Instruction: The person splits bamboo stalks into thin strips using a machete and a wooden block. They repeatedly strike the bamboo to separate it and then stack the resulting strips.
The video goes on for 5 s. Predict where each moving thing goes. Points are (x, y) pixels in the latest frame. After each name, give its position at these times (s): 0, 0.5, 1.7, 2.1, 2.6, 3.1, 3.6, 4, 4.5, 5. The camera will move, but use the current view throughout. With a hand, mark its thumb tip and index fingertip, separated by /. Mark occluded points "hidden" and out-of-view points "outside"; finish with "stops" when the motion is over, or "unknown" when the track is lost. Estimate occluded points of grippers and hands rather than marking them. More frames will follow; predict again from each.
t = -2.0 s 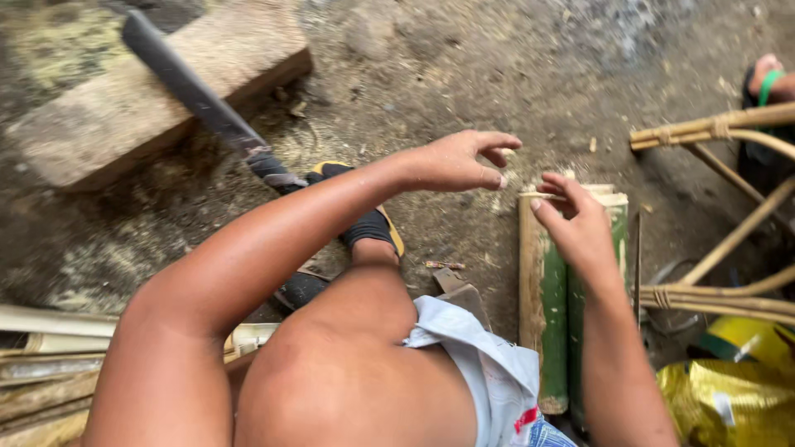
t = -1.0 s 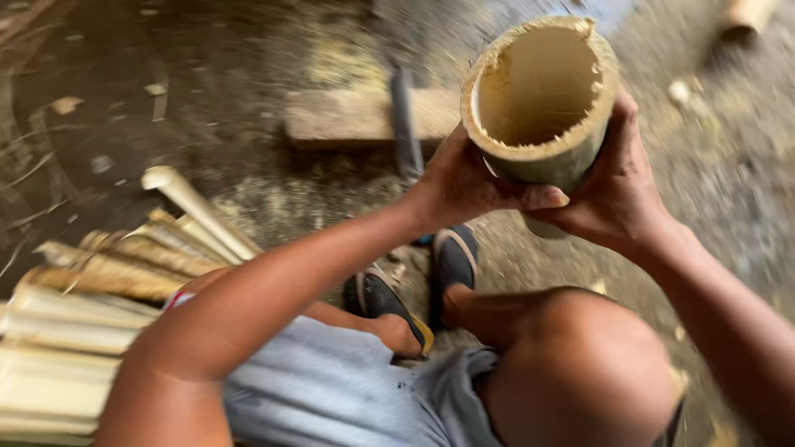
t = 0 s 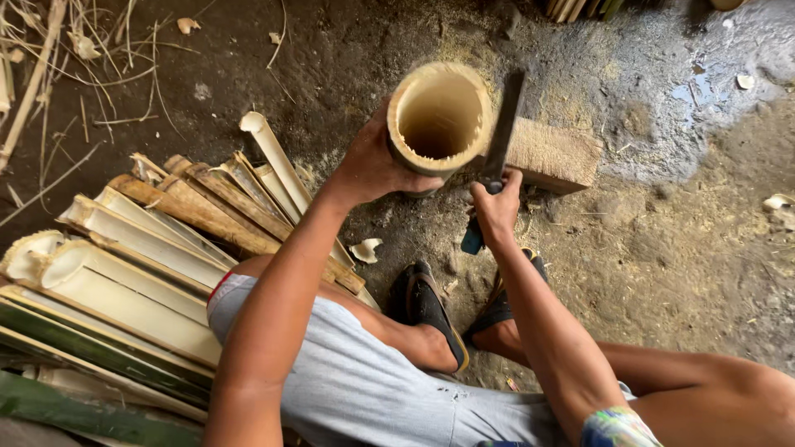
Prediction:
machete with black handle: (497, 155) (440, 158) (426, 140) (419, 131) (471, 201) (466, 154) (484, 151) (454, 133) (429, 168) (567, 229)
green bamboo section: (439, 127) (395, 140) (418, 159) (424, 145) (464, 188) (410, 161) (421, 165) (429, 163) (417, 171) (496, 214)
left hand: (436, 193)/(425, 94) (441, 175)/(370, 123) (437, 212)/(393, 123) (446, 187)/(385, 121) (478, 216)/(421, 154) (439, 206)/(389, 126) (442, 207)/(401, 124) (458, 208)/(404, 128) (472, 190)/(399, 148) (519, 235)/(478, 170)
right hand: (477, 193)/(494, 181) (442, 212)/(452, 192) (451, 231)/(475, 215) (477, 209)/(490, 198) (446, 297)/(469, 272) (462, 261)/(493, 249) (466, 240)/(495, 222) (470, 239)/(494, 226) (423, 275)/(453, 251) (525, 319)/(551, 303)

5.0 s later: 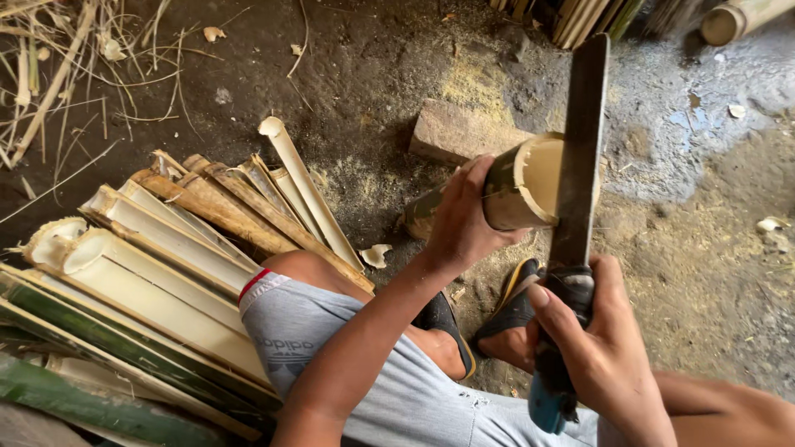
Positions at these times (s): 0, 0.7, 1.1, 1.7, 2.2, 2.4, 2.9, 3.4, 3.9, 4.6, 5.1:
machete with black handle: (574, 217) (549, 165) (536, 164) (482, 152) (459, 164) (482, 169) (468, 150) (512, 167) (497, 132) (467, 163) (477, 154)
green bamboo section: (509, 189) (460, 141) (441, 163) (467, 163) (446, 148) (433, 141) (445, 166) (451, 166) (479, 154) (450, 145) (463, 167)
left hand: (528, 223)/(491, 157) (473, 192)/(434, 120) (447, 208)/(434, 134) (494, 205)/(441, 135) (490, 178)/(415, 133) (478, 177)/(428, 116) (449, 218)/(432, 136) (456, 213)/(443, 136) (497, 198)/(438, 125) (468, 193)/(430, 116) (464, 220)/(451, 140)
right hand: (536, 290)/(560, 278) (513, 278)/(527, 256) (513, 266)/(551, 252) (501, 235)/(523, 224) (449, 276)/(479, 254) (485, 307)/(499, 278) (490, 250)/(518, 243) (497, 258)/(534, 252) (515, 212)/(533, 209) (481, 282)/(508, 269) (482, 256)/(510, 251)

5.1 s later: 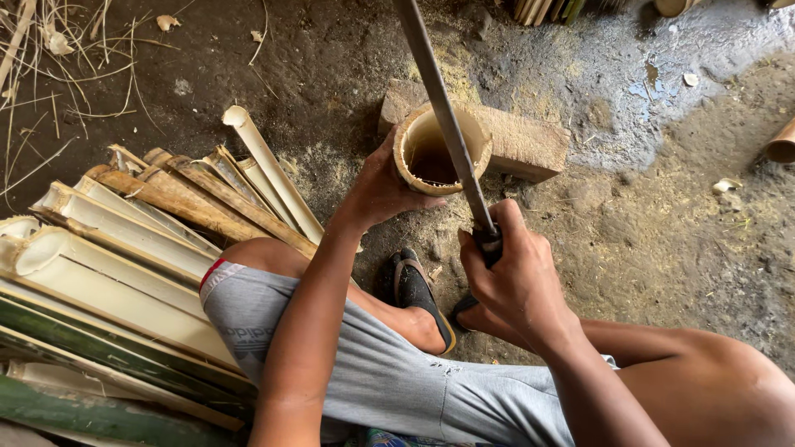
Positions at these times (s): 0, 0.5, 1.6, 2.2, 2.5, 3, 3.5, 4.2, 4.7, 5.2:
machete with black handle: (452, 134) (446, 132) (479, 143) stops
green bamboo section: (441, 150) (440, 145) (375, 99) (406, 118) (405, 138) (365, 131) (408, 94) (384, 118) (428, 101) (440, 136)
left hand: (444, 203)/(428, 123) (448, 203)/(424, 116) (415, 134)/(332, 96) (446, 133)/(451, 58) (433, 109)/(431, 70) (329, 54)/(329, 28) (408, 65)/(410, 94) outside/(318, 2) (503, 43)/(497, 34) (468, 78)/(442, 111)
right hand: (462, 236)/(489, 230) (457, 229)/(486, 227) (456, 169)/(470, 160) (433, 87)/(438, 75) (436, 110)/(430, 98) (497, 198)/(506, 189) (440, 111)/(433, 136) (605, 185)/(568, 196) (511, 110)/(489, 98) (478, 103)/(471, 122)

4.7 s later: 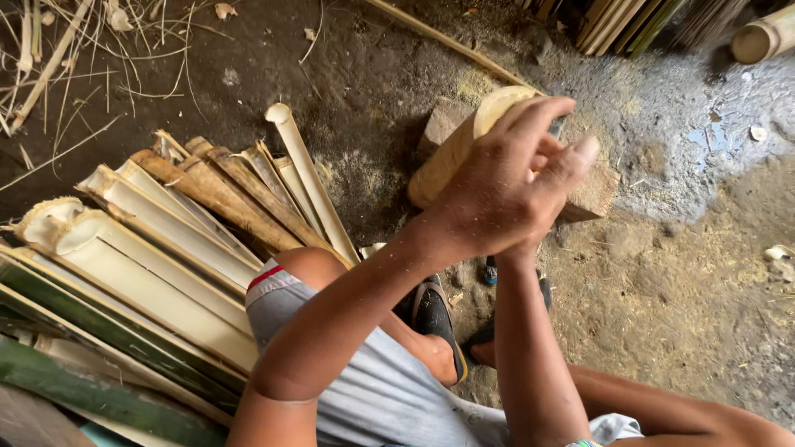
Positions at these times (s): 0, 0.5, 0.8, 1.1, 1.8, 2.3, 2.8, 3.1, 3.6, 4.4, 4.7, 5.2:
green bamboo section: (466, 149) (476, 187) (450, 177) (419, 187) (489, 179) (476, 173) (471, 206) (519, 212) (495, 199) (402, 184) (364, 209) (292, 174)
left hand: (554, 118)/(546, 99) (511, 138)/(479, 162) (483, 89)/(466, 118) (358, 3)/(365, 50) (480, 74)/(489, 111) (461, 39)/(473, 96) (290, 63)/(312, 96) (358, 6)/(376, 70) (469, 53)/(469, 106) (357, 156)/(409, 170) (314, 236)/(327, 199) (321, 222)/(299, 205)
right hand: (551, 170)/(529, 151) (516, 157)/(507, 173) (497, 144)/(495, 164) (498, 260)/(493, 269) (522, 167)/(508, 145) (498, 145)/(501, 158) (538, 214)/(546, 220) (644, 186)/(617, 185) (564, 170)/(548, 167) (354, 185)/(365, 161) (327, 276)/(320, 269) (336, 241)/(339, 200)

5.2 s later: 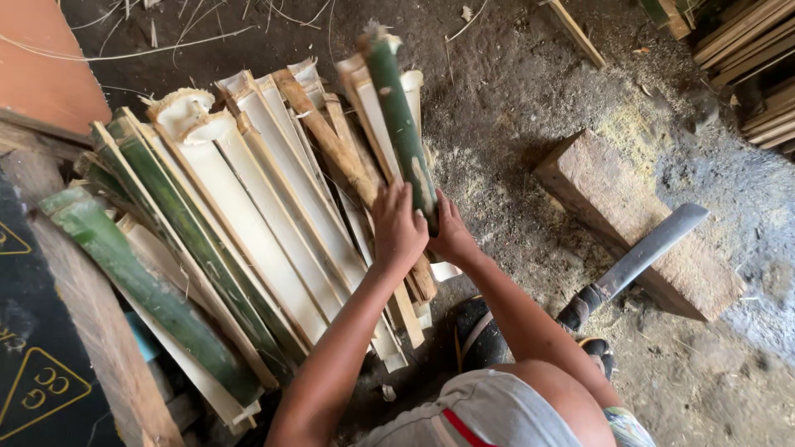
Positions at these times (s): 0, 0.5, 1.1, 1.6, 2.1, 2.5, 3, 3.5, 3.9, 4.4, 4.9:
machete with black handle: (625, 271) (625, 271) (625, 271) (625, 271) (625, 271) (625, 271) (625, 271) (615, 292) (712, 246) (763, 273) (737, 272)
green bamboo section: (395, 137) (399, 140) (507, 267) stops
green and tan bamboo section: hidden hidden hidden outside outside outside outside outside (773, 347) (711, 315) (733, 326)
left hand: (418, 207)/(405, 181) (420, 199)/(416, 173) (725, 377)/(780, 339) outside outside outside outside (662, 359)/(735, 232) (645, 329)/(690, 211) (642, 319)/(638, 201) (647, 321)/(665, 218)
right hand: (420, 229)/(440, 190) (419, 244)/(419, 211) (758, 413)/(786, 362) outside outside outside (663, 340)/outside (577, 315)/(613, 308) (661, 308)/(685, 303) (691, 402)/(735, 388) (684, 412)/(739, 409)

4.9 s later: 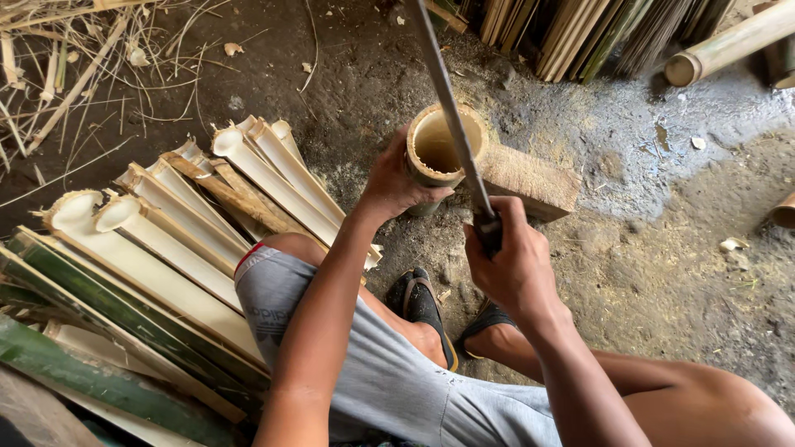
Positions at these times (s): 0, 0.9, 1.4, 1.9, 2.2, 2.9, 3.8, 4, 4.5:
machete with black handle: (455, 128) (462, 134) (479, 144) (463, 134) (448, 133) (489, 131) (588, 160) (452, 140) (513, 143)
green and tan bamboo section: (443, 153) (458, 140) (438, 147) (429, 151) (431, 143) (467, 133) (449, 155) (448, 155) (485, 156)
left hand: (454, 194)/(427, 123) (476, 186)/(423, 124) (465, 184)/(411, 127) (454, 190)/(411, 127) (456, 190)/(411, 125) (485, 179)/(434, 121) (456, 207)/(424, 125) (456, 207)/(426, 126) (492, 199)/(444, 136)
right hand: (467, 227)/(490, 205) (472, 212)/(490, 203) (472, 247)/(487, 215) (475, 226)/(498, 205) (477, 215)/(497, 200) (472, 209)/(489, 202) (503, 245)/(532, 230) (474, 234)/(493, 218) (502, 213)/(521, 208)

